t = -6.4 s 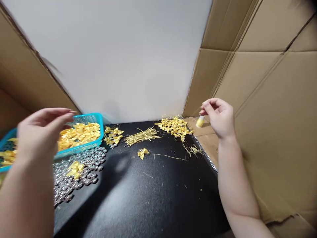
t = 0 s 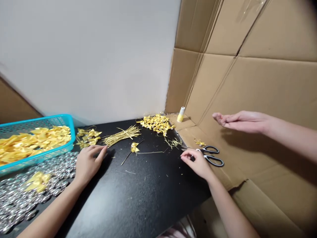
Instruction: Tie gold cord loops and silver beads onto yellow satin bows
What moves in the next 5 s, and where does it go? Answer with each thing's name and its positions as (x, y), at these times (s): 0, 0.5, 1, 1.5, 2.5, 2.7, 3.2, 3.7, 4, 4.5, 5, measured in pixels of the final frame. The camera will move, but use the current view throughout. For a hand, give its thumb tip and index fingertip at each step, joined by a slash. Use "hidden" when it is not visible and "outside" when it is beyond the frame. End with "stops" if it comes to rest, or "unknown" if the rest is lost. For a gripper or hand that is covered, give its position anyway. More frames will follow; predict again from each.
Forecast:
long gold cord: hidden hidden hidden hidden hidden hidden hidden hidden hidden (134, 146) (115, 145)
left hand: (107, 150)/(106, 153) (103, 152)/(103, 154) (103, 152)/(104, 154) (105, 152)/(105, 154) (116, 159)/(118, 158) (133, 167)/(138, 166) (136, 171)/(139, 172) (137, 171)/(139, 172) (137, 172)/(139, 174) (95, 156)/(99, 162) (67, 120)/(76, 128)
right hand: (181, 157)/(180, 159) (181, 156)/(180, 159) (182, 155)/(181, 158) (182, 155)/(181, 158) (177, 157)/(175, 158) (152, 166)/(148, 160) (138, 170)/(137, 169) (139, 168)/(137, 170) (140, 166)/(141, 170) (163, 140)/(164, 141) (140, 161)/(144, 163)

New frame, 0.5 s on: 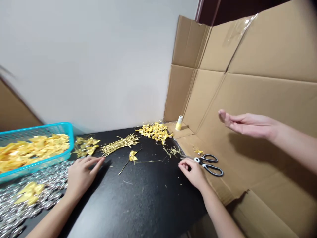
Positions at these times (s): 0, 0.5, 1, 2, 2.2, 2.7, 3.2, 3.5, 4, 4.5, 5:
long gold cord: hidden hidden hidden hidden hidden hidden hidden hidden (134, 154) (116, 152) (109, 144)
left hand: (102, 160)/(102, 163) (102, 160)/(102, 162) (104, 160)/(103, 163) (115, 167)/(117, 166) (132, 176)/(136, 175) (135, 180)/(138, 181) (135, 181)/(138, 182) (136, 182)/(138, 184) (95, 163)/(98, 170) (75, 128)/(82, 135) (86, 104)/(95, 112)
right hand: (180, 165)/(179, 168) (181, 163)/(181, 167) (181, 163)/(181, 167) (176, 166)/(174, 167) (151, 175)/(148, 169) (137, 179)/(135, 178) (137, 177)/(136, 180) (139, 175)/(140, 179) (162, 148)/(163, 149) (139, 169)/(143, 172) (130, 176)/(133, 179)

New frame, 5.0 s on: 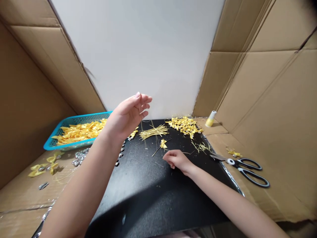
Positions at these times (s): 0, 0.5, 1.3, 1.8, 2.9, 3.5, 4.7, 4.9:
long gold cord: (153, 127) (153, 123) (152, 125) (151, 125) (151, 128) (146, 136) (133, 169) (132, 167)
left hand: (139, 94)/(145, 100) (144, 93)/(148, 100) (146, 93)/(148, 100) (144, 92)/(147, 99) (140, 94)/(142, 100) (130, 91)/(130, 97) (135, 140)/(134, 140) (137, 141)/(137, 139)
right hand: (163, 158)/(165, 161) (173, 135)/(172, 129) (154, 148)/(154, 148) (152, 144)/(150, 141) (153, 147)/(154, 149) (157, 161)/(155, 160) outside/(140, 226) (166, 203)/(163, 195)

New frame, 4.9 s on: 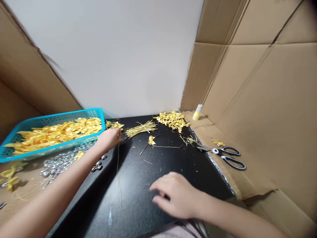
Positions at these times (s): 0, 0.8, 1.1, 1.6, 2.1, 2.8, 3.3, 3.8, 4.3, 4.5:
yellow satin bow with gold cord loop: (152, 140) (153, 139) (151, 141) (152, 138) (153, 141) (151, 140) (153, 140) (155, 138) (159, 138) (159, 139)
long gold cord: (118, 169) (127, 155) stops
gold twist tie: (145, 149) (154, 138) (147, 152) (151, 151) (161, 149) (184, 159) (195, 165) stops
left hand: (122, 140)/(122, 138) (152, 138)/(149, 142) (150, 140)/(150, 144) (145, 138)/(146, 143) (152, 149)/(145, 147) (150, 150)/(147, 149) (151, 150)/(147, 147) (159, 151)/(160, 145) (160, 143)/(160, 146) (160, 146)/(160, 147)
right hand: (155, 201)/(151, 193) (162, 145)/(160, 142) (154, 148)/(155, 146) (155, 146)/(157, 147) (158, 150)/(160, 151) (176, 138)/(179, 140) (181, 138)/(186, 143) (171, 134)/(175, 141) (162, 119)/(166, 122) (160, 116)/(163, 118)

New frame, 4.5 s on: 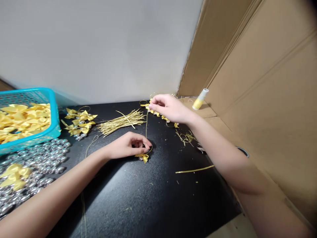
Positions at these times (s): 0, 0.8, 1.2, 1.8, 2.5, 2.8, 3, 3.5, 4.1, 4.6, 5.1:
yellow satin bow with gold cord loop: (143, 157) (145, 154) (146, 155) (145, 149) stops
black and white scissors: (202, 149) (226, 154) (231, 157) (181, 157) (176, 157) stops
left hand: (148, 151)/(149, 151) (147, 147)/(149, 149) (148, 146)/(150, 150) (148, 141)/(153, 145) (148, 139)/(153, 144) stops
right hand: (148, 107)/(153, 111) (244, 162)/(239, 155) (240, 169)/(240, 163) (188, 167)/(192, 161) (182, 167)/(187, 165) (181, 167)/(186, 166) (179, 168)/(186, 165) (177, 166)/(185, 163) (180, 165)/(187, 163) (180, 165)/(188, 162) (182, 164)/(190, 163)

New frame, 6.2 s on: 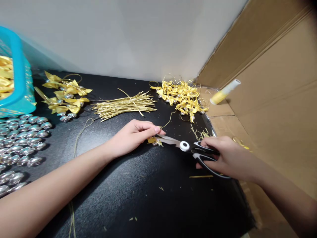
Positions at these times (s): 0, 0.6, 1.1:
right hand: (197, 164)/(207, 158) (193, 163)/(204, 160) (193, 162)/(201, 161)

